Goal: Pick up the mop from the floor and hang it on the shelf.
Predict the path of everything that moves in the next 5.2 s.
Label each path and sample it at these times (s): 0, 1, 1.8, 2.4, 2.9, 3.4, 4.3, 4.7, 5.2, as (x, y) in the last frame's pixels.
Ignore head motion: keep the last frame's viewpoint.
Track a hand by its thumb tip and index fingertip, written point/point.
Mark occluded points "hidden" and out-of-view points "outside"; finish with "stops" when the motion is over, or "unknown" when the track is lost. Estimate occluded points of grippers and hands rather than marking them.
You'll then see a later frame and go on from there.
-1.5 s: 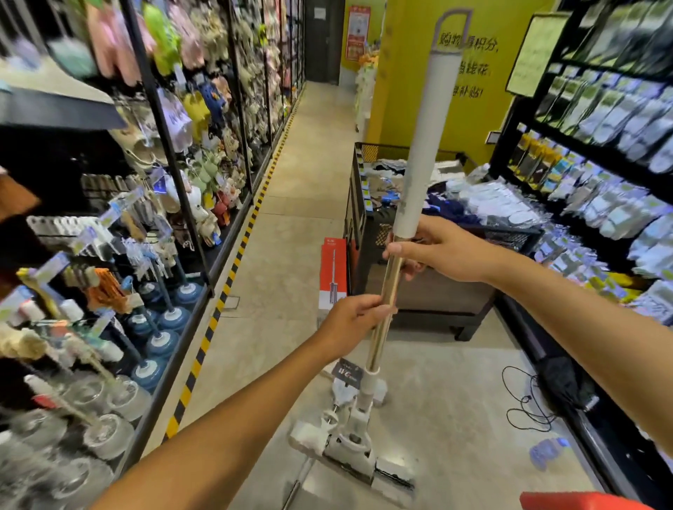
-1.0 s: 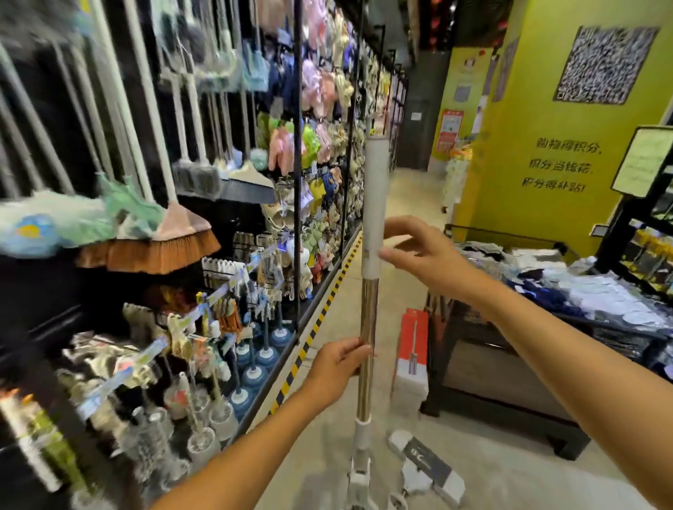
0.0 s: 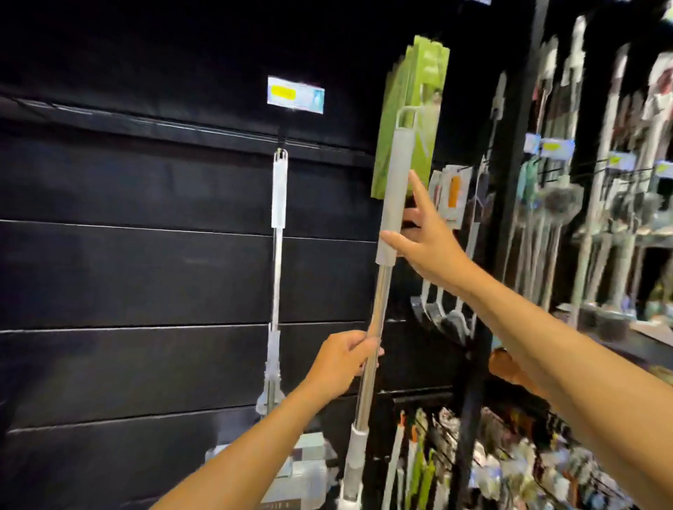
white mop with steel pole: (366, 400) (278, 345) (276, 328) (280, 314) (283, 309) (276, 318) (275, 310) stops
left hand: (378, 340)/(385, 350) (281, 295)/(291, 305) (282, 277)/(290, 288) (281, 273)/(288, 281) (282, 272)/(288, 278) (282, 283)/(278, 278) (351, 504)/(350, 465) outside outside
right hand: (383, 233)/(412, 172) (276, 207)/(293, 155) (283, 198)/(301, 152) (282, 202)/(292, 169) (280, 204)/(290, 175) (278, 220)/(288, 196) outside/(390, 476) outside outside

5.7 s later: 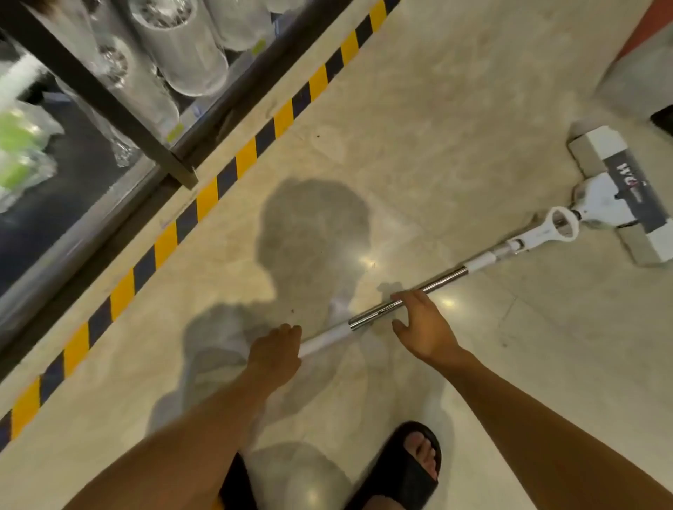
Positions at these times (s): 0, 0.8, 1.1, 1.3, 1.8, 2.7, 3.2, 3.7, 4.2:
white mop with steel pole and dark label: (447, 279) (651, 235) outside hidden hidden hidden hidden hidden hidden
left hand: (297, 357)/(295, 340) (430, 444)/(379, 381) unknown
right hand: (397, 327)/(393, 300) (507, 428)/(470, 351) outside unknown

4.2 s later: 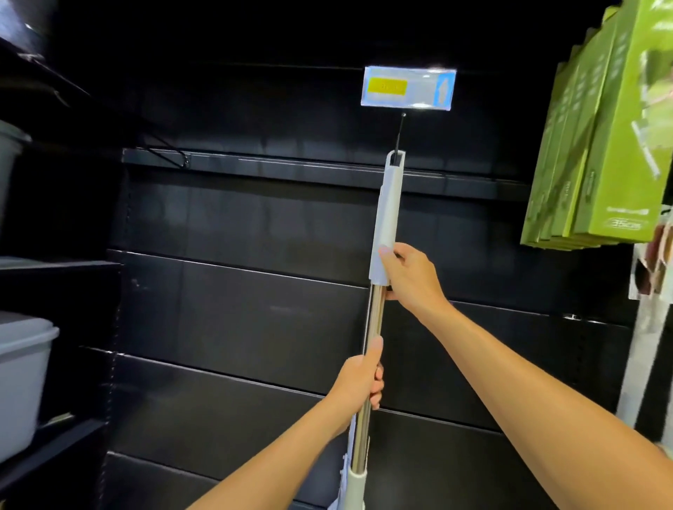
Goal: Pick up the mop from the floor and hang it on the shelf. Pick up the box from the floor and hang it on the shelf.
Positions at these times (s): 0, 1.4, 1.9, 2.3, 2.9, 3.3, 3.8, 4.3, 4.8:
white mop with steel pole and dark label: (362, 431) (354, 420) (356, 418) (356, 418) hidden hidden hidden hidden hidden
left hand: (382, 339)/(378, 377) (335, 441)/(328, 418) outside outside unknown
right hand: (383, 247)/(381, 252) (364, 357)/(370, 347) outside unknown

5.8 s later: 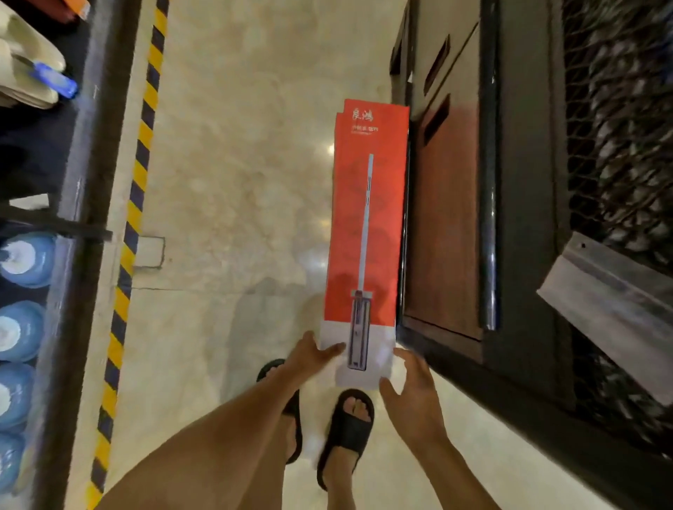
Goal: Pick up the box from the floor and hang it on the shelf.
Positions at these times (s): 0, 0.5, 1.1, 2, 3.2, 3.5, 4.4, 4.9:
long red and white mop box: (366, 237) (374, 234) (325, 259) hidden hidden hidden hidden hidden
left hand: (346, 345)/(327, 340) (358, 342)/(341, 324) (271, 408)/(272, 371) unknown
right hand: (374, 376)/(393, 348) (382, 354)/(398, 330) (388, 420)/(408, 382) unknown

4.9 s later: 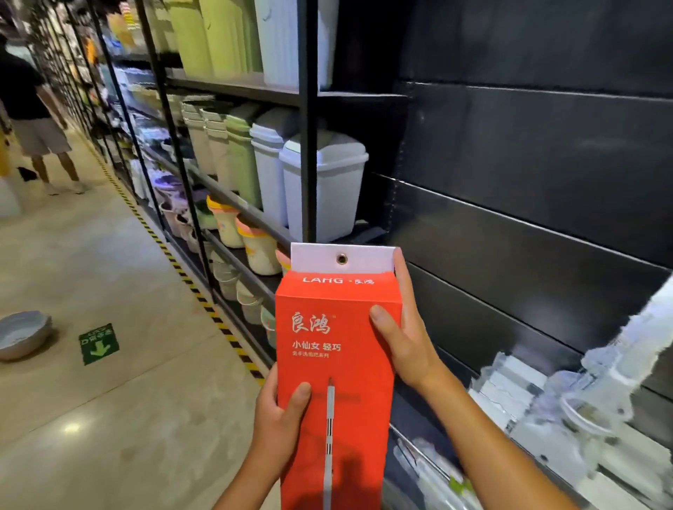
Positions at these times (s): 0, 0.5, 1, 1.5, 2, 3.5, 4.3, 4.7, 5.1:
long red and white mop box: (333, 421) (397, 265) (393, 114) (391, 59) (404, 55) (452, 74) (447, 99) (447, 99) hidden
left hand: (318, 383)/(303, 364) (388, 225)/(375, 227) (380, 87)/(390, 92) (377, 1)/(391, 7) (391, 2)/(406, 9) (447, 37)/(456, 42) (449, 228)/(453, 208) (502, 497)/(529, 474) outside
right hand: (371, 298)/(402, 246) (442, 162)/(479, 128) outside outside outside outside (479, 246)/(503, 241) outside outside

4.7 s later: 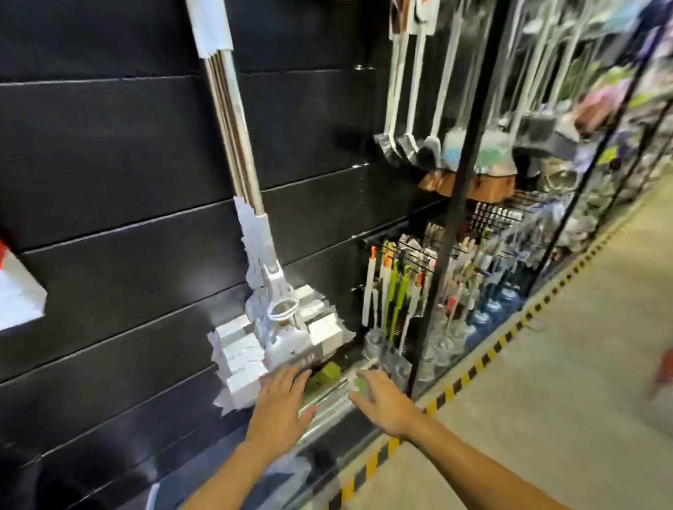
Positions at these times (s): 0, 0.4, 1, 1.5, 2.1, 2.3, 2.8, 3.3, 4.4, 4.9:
long red and white mop box: (665, 373) (665, 373) (665, 373) (665, 373) (665, 373) (665, 373) (665, 373) outside outside outside
left hand: (318, 404)/(308, 372) (511, 426)/(493, 393) (651, 369)/(636, 352) outside outside outside outside outside outside outside
right hand: (346, 391)/(356, 375) (568, 446)/(575, 437) outside outside outside outside outside outside outside outside

